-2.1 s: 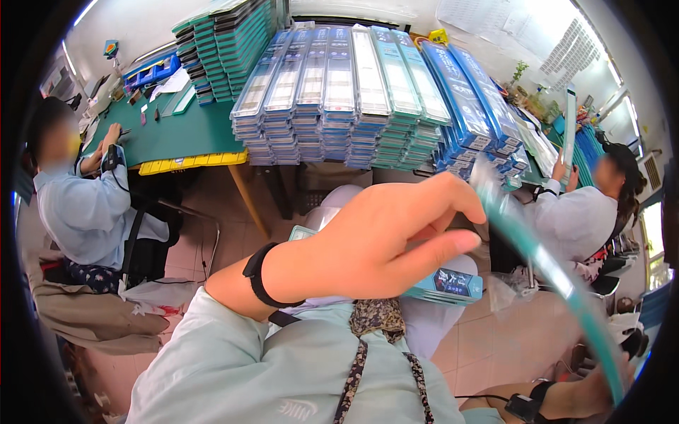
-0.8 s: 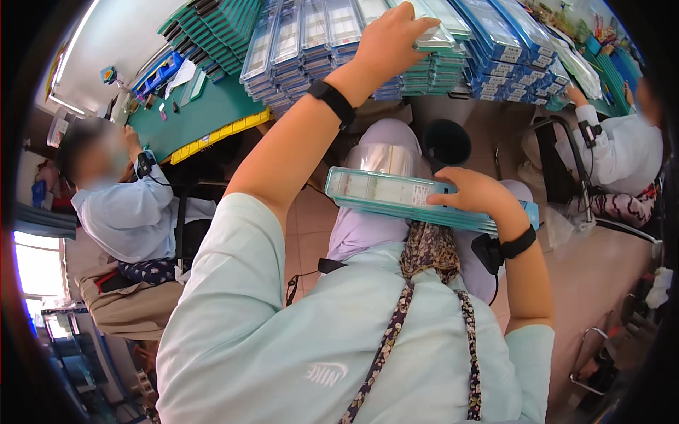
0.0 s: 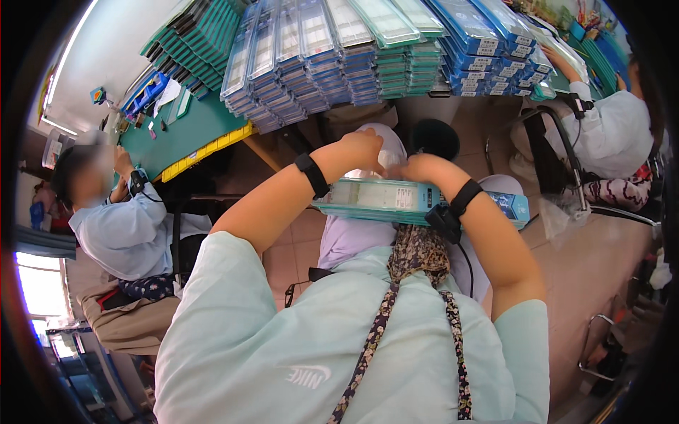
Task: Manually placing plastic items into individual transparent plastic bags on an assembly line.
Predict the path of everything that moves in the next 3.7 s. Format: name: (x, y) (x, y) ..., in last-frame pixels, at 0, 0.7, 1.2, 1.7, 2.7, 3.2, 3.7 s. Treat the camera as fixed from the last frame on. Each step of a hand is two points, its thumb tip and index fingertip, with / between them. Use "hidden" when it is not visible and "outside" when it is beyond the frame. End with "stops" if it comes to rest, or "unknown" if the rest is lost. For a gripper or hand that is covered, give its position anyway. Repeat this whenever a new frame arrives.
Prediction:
long teal plastic case: (416, 197) (416, 197) (416, 197) (416, 197) (416, 197) (416, 197) (434, 202)
transparent plastic bag: (390, 162) (382, 163) (435, 141) (509, 102) (468, 132) (493, 131) (534, 130)
left hand: (382, 174)/(376, 145) (371, 180)/(369, 149) (359, 179)/(369, 151) (383, 156)/(393, 120) (444, 92)/(471, 94) (454, 219)/(482, 221) (458, 221)/(469, 199)
right hand: (391, 172)/(409, 171) (398, 170)/(405, 165) (483, 134)/(492, 135) (560, 152)/(568, 154) (482, 196)/(489, 188) (503, 217)/(491, 179) (522, 191)/(524, 178)

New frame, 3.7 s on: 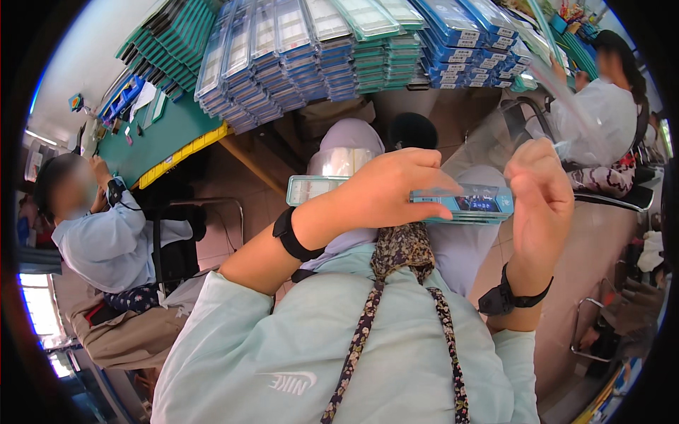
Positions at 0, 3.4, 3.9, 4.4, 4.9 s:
long teal plastic case: (416, 197) (568, 235) (566, 268) (599, 271) (583, 255)
transparent plastic bag: (520, 122) (561, 226) (571, 268) (610, 271) (595, 255)
left hand: (442, 216)/(453, 193) (483, 233)/(487, 211) (460, 226)/(489, 202) (479, 232)/(513, 208) (474, 251)/(471, 194)

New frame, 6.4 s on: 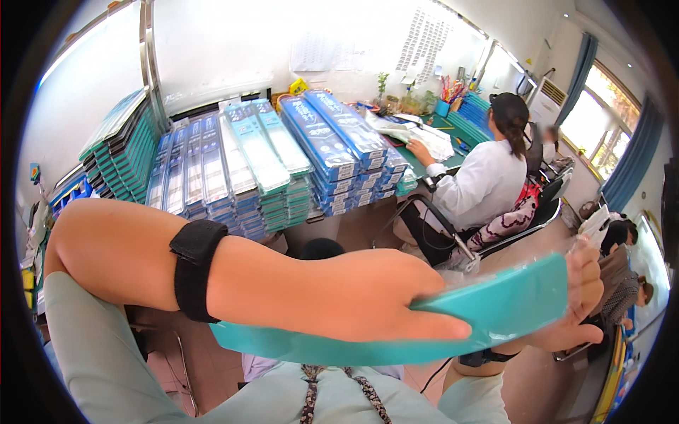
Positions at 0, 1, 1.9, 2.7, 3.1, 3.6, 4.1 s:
long teal plastic case: (424, 334) (444, 278) (449, 282) (450, 308) (436, 299) (438, 296) (413, 316)
transparent plastic bag: (435, 331) (453, 257) (453, 267) (450, 305) (439, 289) (438, 291) (414, 313)
left hand: (465, 332)/(410, 315) (475, 257)/(445, 237) (473, 213)/(475, 134) (470, 140)/(536, 127) outside (402, 243)/(394, 174) (432, 287)/(443, 250)
right hand: (590, 342)/(580, 276) (412, 330)/(399, 294) (516, 193)/(458, 193) (530, 216)/(502, 176) (524, 196)/(495, 173) (482, 239)/(493, 189) (459, 277)/(465, 231)

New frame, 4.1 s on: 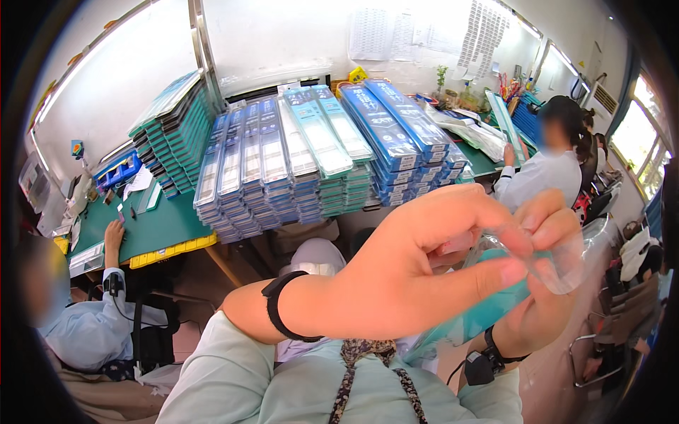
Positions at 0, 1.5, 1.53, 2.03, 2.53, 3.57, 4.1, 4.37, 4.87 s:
long teal plastic case: (477, 313) (482, 305) (480, 305) (458, 302) (441, 306) hidden (393, 143) (370, 147) (350, 130)
transparent plastic bag: (480, 310) (484, 301) (482, 302) (459, 299) (442, 304) hidden (393, 143) (370, 147) (350, 130)
left hand: (500, 285)/(515, 249) (422, 322)/(436, 332) (421, 323)/(433, 333) (418, 308)/(416, 324) (383, 305)/(426, 267) (296, 133)/(281, 135) (345, 144)/(318, 133) (343, 142)/(317, 131) (386, 203)/(370, 165)
right hand: (526, 278)/(535, 234) (550, 324)/(522, 302) (549, 322)/(521, 301) (527, 299)/(506, 284) (511, 307)/(499, 290) unknown

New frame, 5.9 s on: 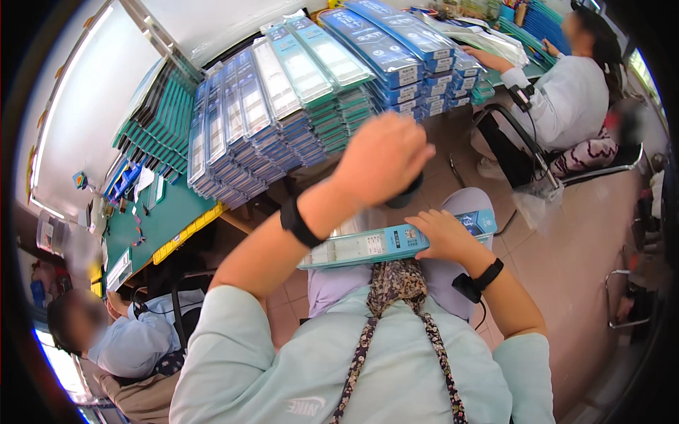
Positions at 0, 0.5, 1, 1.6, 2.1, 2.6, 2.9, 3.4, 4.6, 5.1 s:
small stack of teal plastic cases: (390, 243) (394, 244) (398, 245) (395, 241) (399, 242) (393, 239) (396, 240) (393, 243) (386, 234) (418, 222)
long teal plastic case: hidden hidden hidden hidden hidden (467, 57) (470, 58) (473, 62) (547, 142) (421, 193)
left hand: (428, 156)/(414, 146) (391, 255)/(369, 238) (391, 263)/(364, 240) (383, 254)/(361, 241) (389, 256)/(362, 244) (388, 252)/(362, 239) (390, 253)/(364, 241) (388, 257)/(363, 244) (368, 243)/(361, 226) (363, 250)/(371, 231)
right hand: (420, 257)/(409, 220) (423, 249)/(415, 231) (496, 184)/(503, 158) unknown

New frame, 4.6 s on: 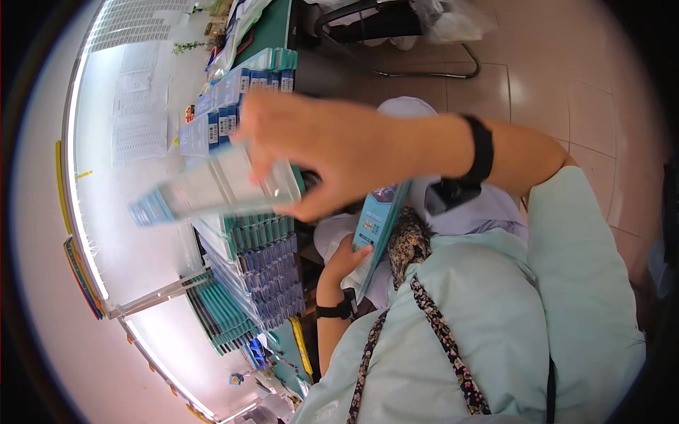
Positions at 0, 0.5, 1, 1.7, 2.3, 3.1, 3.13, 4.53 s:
small stack of teal plastic cases: (370, 233) (377, 197) (372, 211) (373, 167) stops
long teal plastic case: (217, 185) (275, 283) (289, 282) (254, 313) (371, 252) (381, 232) (381, 231) (401, 214)
left hand: (372, 247)/(363, 235) (375, 254)/(368, 233) (355, 273)/(345, 248) (247, 325)/(248, 305) (358, 282)/(360, 262) (358, 258)/(353, 257) (358, 259)/(351, 255) (357, 231)/(348, 232)
right hand: (293, 204)/(264, 180) (361, 284)/(341, 277) (381, 286)/(354, 288) (366, 300)/(345, 314) (372, 227)/(313, 222) (391, 223)/(360, 206) (391, 224)/(359, 206) (372, 230)/(358, 213)

